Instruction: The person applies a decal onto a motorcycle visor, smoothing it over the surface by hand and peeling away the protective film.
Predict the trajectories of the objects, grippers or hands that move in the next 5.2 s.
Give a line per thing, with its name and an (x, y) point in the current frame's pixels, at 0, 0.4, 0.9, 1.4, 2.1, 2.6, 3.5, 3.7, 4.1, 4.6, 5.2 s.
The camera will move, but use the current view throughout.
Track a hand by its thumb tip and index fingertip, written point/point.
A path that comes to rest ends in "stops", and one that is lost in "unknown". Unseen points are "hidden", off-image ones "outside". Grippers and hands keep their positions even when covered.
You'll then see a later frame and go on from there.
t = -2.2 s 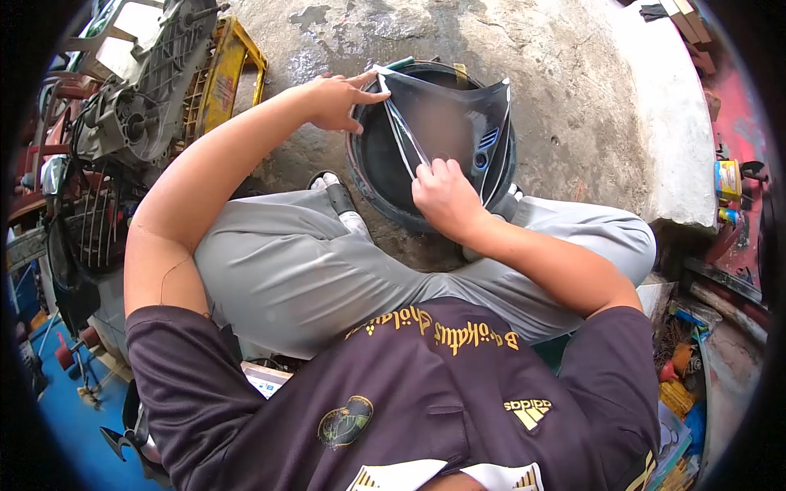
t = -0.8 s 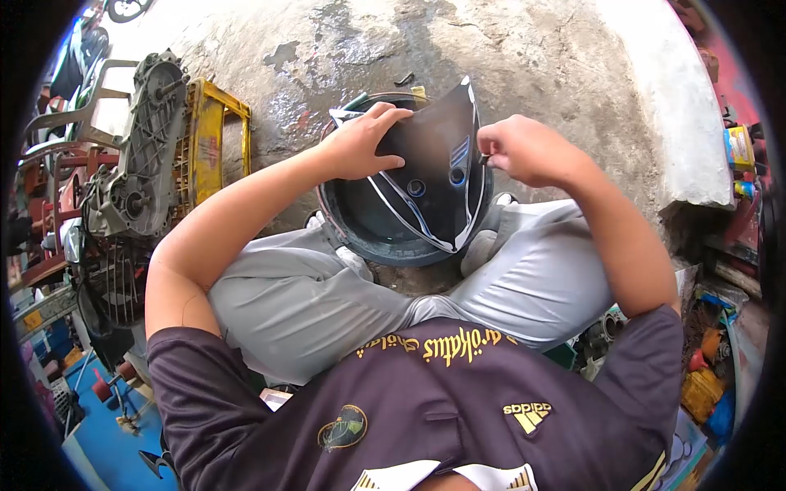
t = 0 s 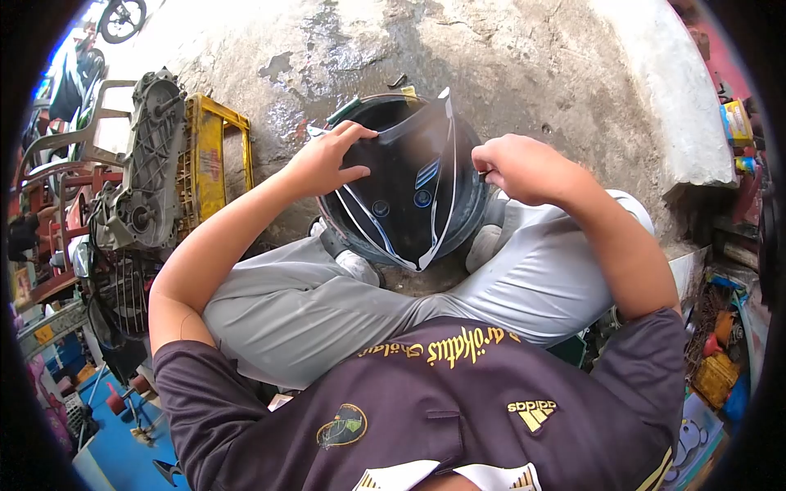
left hand: (364, 174)/(374, 136) (355, 180)/(364, 141) (364, 179)/(382, 131) (371, 217)/(406, 166) (367, 211)/(406, 165) (366, 210)/(407, 164) (373, 219)/(409, 163) (384, 204)/(410, 150) (388, 199)/(408, 152) (387, 199)/(408, 155) (386, 199)/(409, 168)
right hand: (493, 178)/(488, 170) (490, 179)/(485, 172) (482, 172)/(476, 163) (454, 140)/(456, 138) (442, 140)/(443, 139) (439, 150)/(443, 150) (437, 168)/(440, 166) (434, 183)/(438, 182) (440, 138)/(444, 137) (437, 161)/(441, 159) (439, 149)/(439, 145)

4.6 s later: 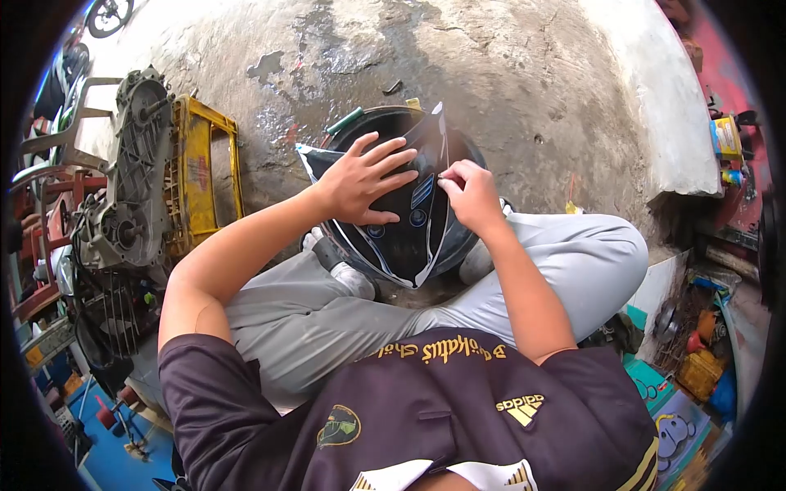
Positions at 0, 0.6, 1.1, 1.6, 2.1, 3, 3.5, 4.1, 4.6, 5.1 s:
right hand: (443, 179)/(447, 177) (445, 167)/(446, 163) (443, 178)/(445, 175) (441, 181)/(444, 179) (444, 148)/(449, 148) (440, 165)/(448, 169) (443, 156)/(449, 161) (444, 145)/(449, 150) (446, 142)/(450, 147) (443, 151)/(448, 156)

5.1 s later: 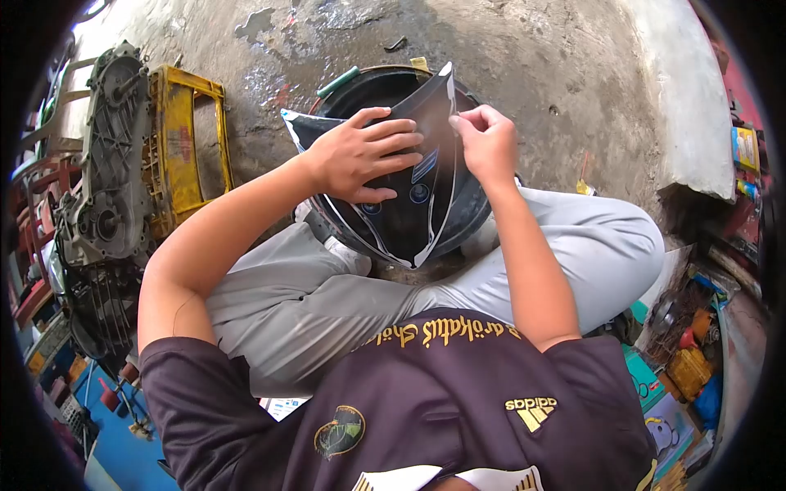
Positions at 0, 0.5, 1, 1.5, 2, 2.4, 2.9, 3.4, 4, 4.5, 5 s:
right hand: (453, 120)/(458, 126) (448, 145)/(454, 147) (449, 137)/(455, 140) (447, 143)/(453, 144) (447, 134)/(455, 137) (451, 109)/(459, 110) (453, 103)/(459, 104) (430, 88)/(431, 83) (419, 91)/(420, 83) stops

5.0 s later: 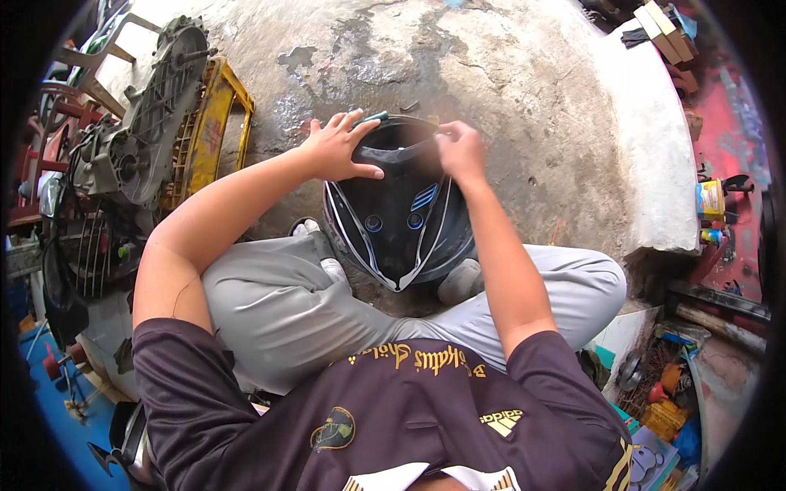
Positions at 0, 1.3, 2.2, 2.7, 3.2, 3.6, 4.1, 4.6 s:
right hand: (431, 136)/(432, 131) (485, 184)/(485, 176) (457, 158)/(459, 154) (454, 161)/(454, 157) (449, 171)/(450, 168) (444, 188)/(446, 187) (436, 214)/(437, 213) (441, 209)/(443, 208)

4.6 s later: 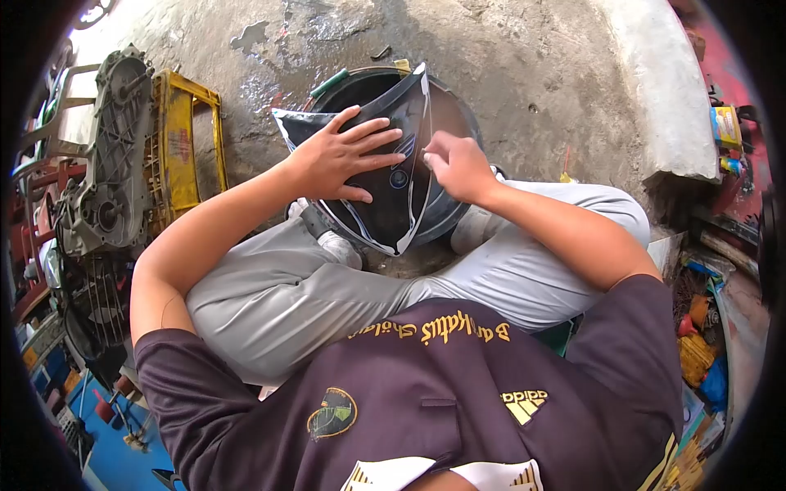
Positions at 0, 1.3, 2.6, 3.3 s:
right hand: (428, 163)/(429, 161) (421, 182)/(424, 174) (421, 166)/(420, 162) (419, 167)/(420, 164)

